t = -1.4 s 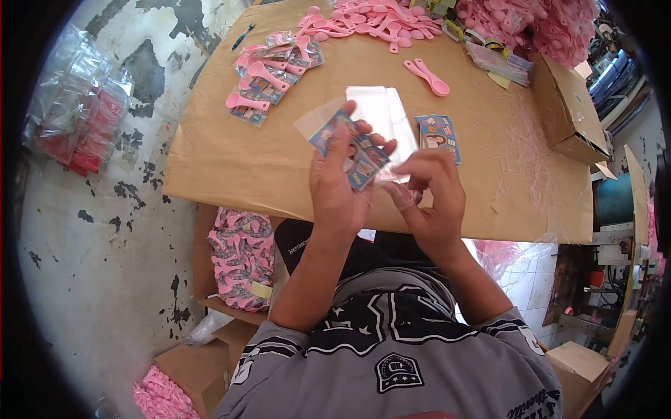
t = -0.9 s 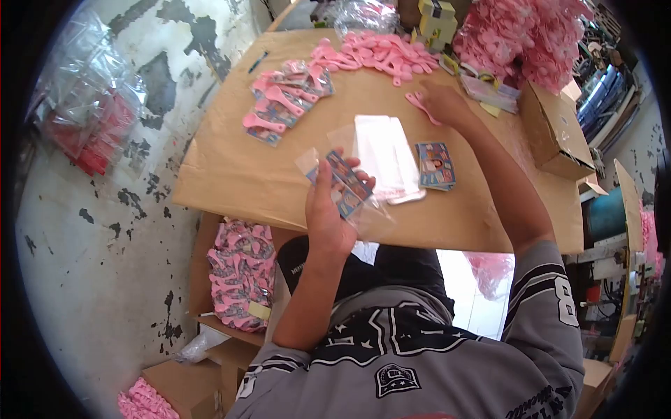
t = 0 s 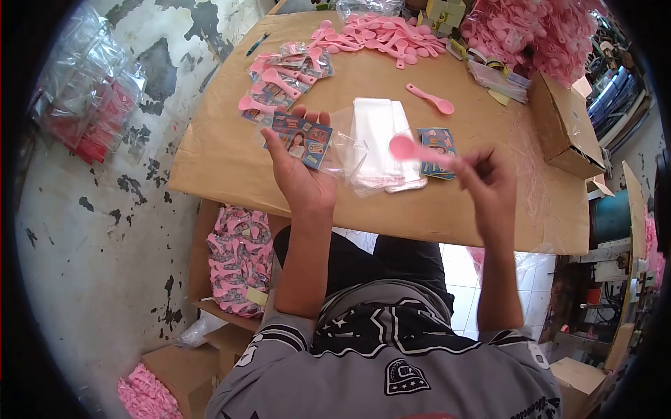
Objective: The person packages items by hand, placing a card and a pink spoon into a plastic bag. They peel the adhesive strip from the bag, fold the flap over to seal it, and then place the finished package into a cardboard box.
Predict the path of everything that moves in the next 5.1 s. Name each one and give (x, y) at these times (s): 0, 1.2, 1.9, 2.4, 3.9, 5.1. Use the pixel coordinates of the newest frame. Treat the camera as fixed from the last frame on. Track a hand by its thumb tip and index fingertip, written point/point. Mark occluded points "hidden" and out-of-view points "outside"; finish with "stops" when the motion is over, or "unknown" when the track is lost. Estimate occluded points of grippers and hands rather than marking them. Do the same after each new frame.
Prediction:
blue printed card with yellow back: (300, 140) (360, 157) (410, 183) (412, 206) (400, 219) (407, 199)
small clear plastic bag: (310, 145) (366, 169) (410, 176) (414, 199) (401, 216) (407, 198)
pink plastic spoon: (421, 153) (354, 148) hidden hidden hidden hidden
left hand: (260, 131)/(281, 109) (348, 129)/(372, 119) (402, 163)/(400, 139) (415, 181)/(408, 140) (404, 196)/(400, 161) (388, 179)/(389, 162)
right hand: (457, 163)/(465, 163) (431, 195)/(419, 181) (414, 175)/(424, 139) (429, 160)/(433, 144) (479, 140)/(484, 133) (430, 175)/(424, 169)

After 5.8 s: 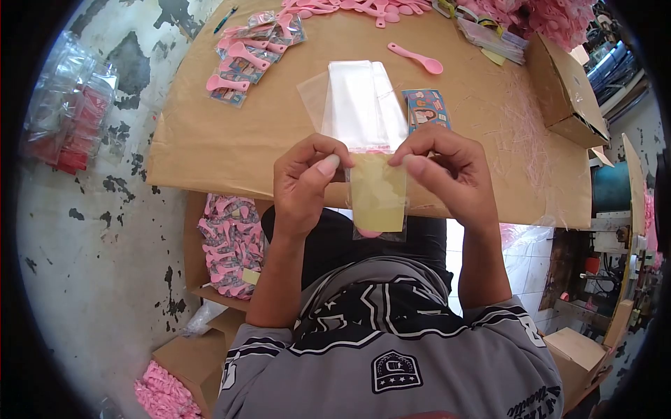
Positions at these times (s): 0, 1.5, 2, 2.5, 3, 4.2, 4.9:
blue printed card with yellow back: (377, 193) (381, 179) (279, 117) (246, 109) stops
small clear plastic bag: (377, 195) (381, 182) (279, 117) (244, 109) stops
pink plastic spoon: (369, 229) (377, 217) (259, 111) (242, 110) stops
left hand: (339, 160)/(341, 155) (369, 185)/(370, 154) (273, 137)/(260, 109) (235, 127)/(237, 91) (309, 152)/(302, 147) (486, 124)/(495, 71) (527, 103)/(540, 126)
right hand: (408, 166)/(402, 166) (405, 159)/(412, 115) (565, 146)/(546, 112) (531, 114)/(525, 101) (427, 110)/(427, 102) (584, 57)/(551, 42) (534, 176)/(519, 103)

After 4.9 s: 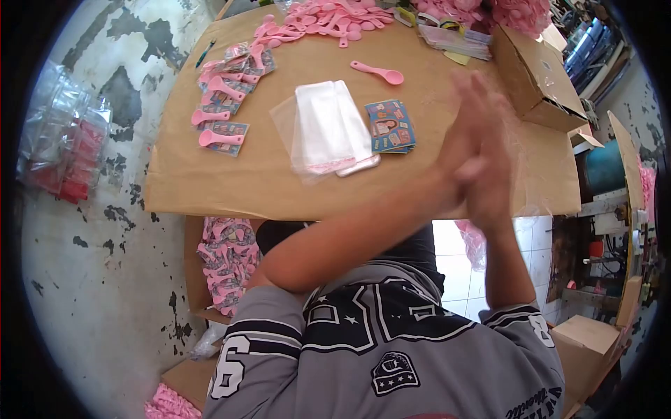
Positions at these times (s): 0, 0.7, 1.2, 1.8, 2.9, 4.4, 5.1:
pink plastic spoon: (377, 71) (377, 71) (377, 71) (377, 71) (377, 71) (377, 71) (352, 64)
blue printed card with yellow back: (390, 125) (388, 124) (415, 103) (343, 142) (337, 158) (281, 154) (249, 169)
small clear plastic bag: (292, 134) (289, 127) (272, 147) (243, 134) (307, 140) (269, 157) (254, 172)
left hand: (473, 95)/(499, 116) (304, 143)/(285, 153) (272, 134)/(265, 128) (261, 135)/(261, 127) (309, 137)/(313, 125) (270, 130)/(284, 118) (220, 155)/(238, 136)
right hand: (472, 163)/(455, 97) (394, 127)/(413, 126) (423, 104)/(420, 109) (359, 143)/(359, 141) (353, 156)/(350, 154) (324, 174)/(326, 159) (354, 63)/(347, 57)

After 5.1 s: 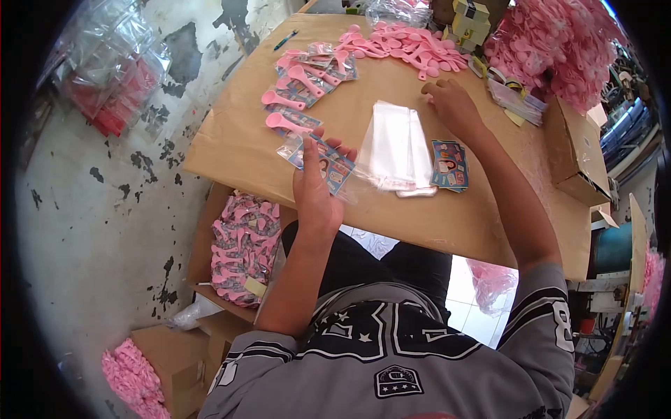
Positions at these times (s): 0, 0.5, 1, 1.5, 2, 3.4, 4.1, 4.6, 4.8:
pink plastic spoon: (430, 98) (406, 172) (368, 154) (370, 155) (414, 149) hidden hidden (388, 178) (351, 181)
blue printed card with yellow back: (324, 163) (304, 150) (374, 163) (378, 163) (413, 184) (393, 193) (425, 193) (379, 195) (348, 183)
small clear plastic bag: (329, 168) (310, 152) (376, 165) (385, 174) (414, 177) (394, 188) (429, 191) (378, 194) (344, 183)
left hand: (303, 140)/(321, 129) (272, 139)/(291, 118) (352, 140)/(376, 126) (369, 134)/(390, 130) (379, 151)/(399, 136) (395, 172)/(398, 158) (397, 178)/(400, 171) (383, 192)/(380, 157) (344, 190)/(353, 174)
right hand: (432, 98)/(427, 91) (445, 177)/(443, 172) (401, 190)/(415, 178) (442, 190)/(439, 169) (424, 181)/(429, 146) (472, 171)/(468, 168) (440, 178)/(433, 175) (409, 185)/(411, 172) (389, 192)/(381, 177)

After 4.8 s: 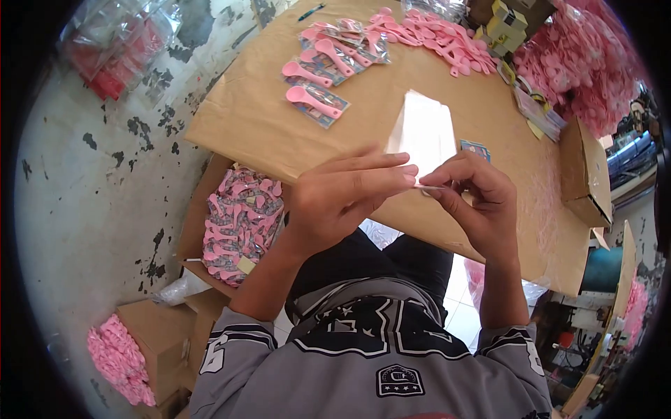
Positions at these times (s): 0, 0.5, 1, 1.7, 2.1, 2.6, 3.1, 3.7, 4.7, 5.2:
pink plastic spoon: (417, 183) (268, 97) (268, 97) (206, 247) (167, 286) hidden hidden hidden hidden hidden
blue printed card with yellow back: (425, 188) (260, 107) (260, 107) (206, 264) (166, 300) hidden hidden hidden hidden hidden
small clear plastic bag: (423, 188) (254, 104) (254, 104) (201, 264) (163, 299) hidden hidden hidden hidden hidden
bunch of packaged pink spoons: (335, 50) (339, 52) (325, 82) (275, 153) (210, 199) (243, 212) (243, 212) hidden hidden hidden
pile of loose pink spoons: (436, 39) (436, 39) (436, 39) (436, 39) (436, 39) (436, 39) (436, 39) (427, 37) (443, 62) (431, 71)
left hand: (391, 186)/(407, 171) (314, 130)/(309, 102) (269, 140)/(214, 152) (232, 199)/(238, 173) (182, 243)/(182, 217) (229, 248)/(230, 246) (253, 201)/(249, 196) (189, 201)/(183, 194) (393, 10)/(379, 4) (395, 15)/(389, 12)
right hand: (435, 194)/(431, 177) (352, 55)/(364, 31) (289, 75)/(309, 44) (229, 179)/(236, 130) (174, 230)/(167, 195) (225, 230)/(222, 205) (438, 163)/(439, 133) (447, 15)/(462, 24) (441, 51)/(441, 42) (428, 32)/(431, 27)

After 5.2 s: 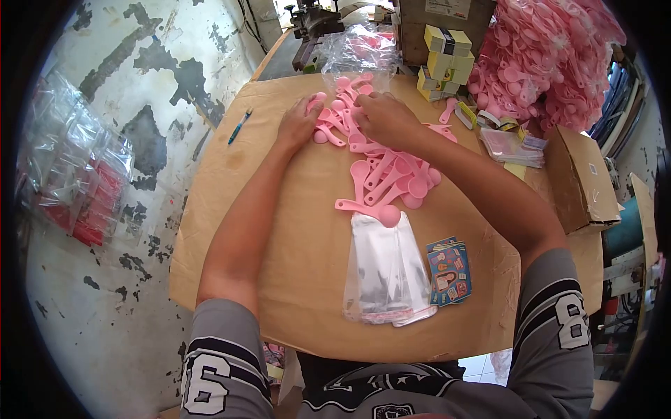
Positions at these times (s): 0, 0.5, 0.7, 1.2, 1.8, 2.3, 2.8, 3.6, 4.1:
pile of loose pink spoons: (380, 155) (380, 156) (376, 157) (376, 162) (374, 162) (367, 164) (361, 159) stops
large crumpled clear plastic bag: (358, 65) (358, 65) (358, 65) (355, 63) (354, 61) (348, 63) (361, 72) (349, 20) (330, 35)
left hand: (320, 102)/(315, 97) (320, 100)/(320, 100) (311, 98)/(322, 102) (311, 99)/(323, 109) (310, 100)/(325, 106) (310, 98)/(322, 102) (323, 107)/(327, 116) (322, 106)/(329, 110) (324, 109)/(329, 108)
right hand: (358, 117)/(361, 106) (357, 132)/(368, 129) (366, 115)/(373, 115) (336, 94)/(343, 86) (325, 100)/(334, 84) (319, 106)/(328, 97) (378, 72)/(385, 65) outside/(385, 1) (343, 55)/(329, 33)

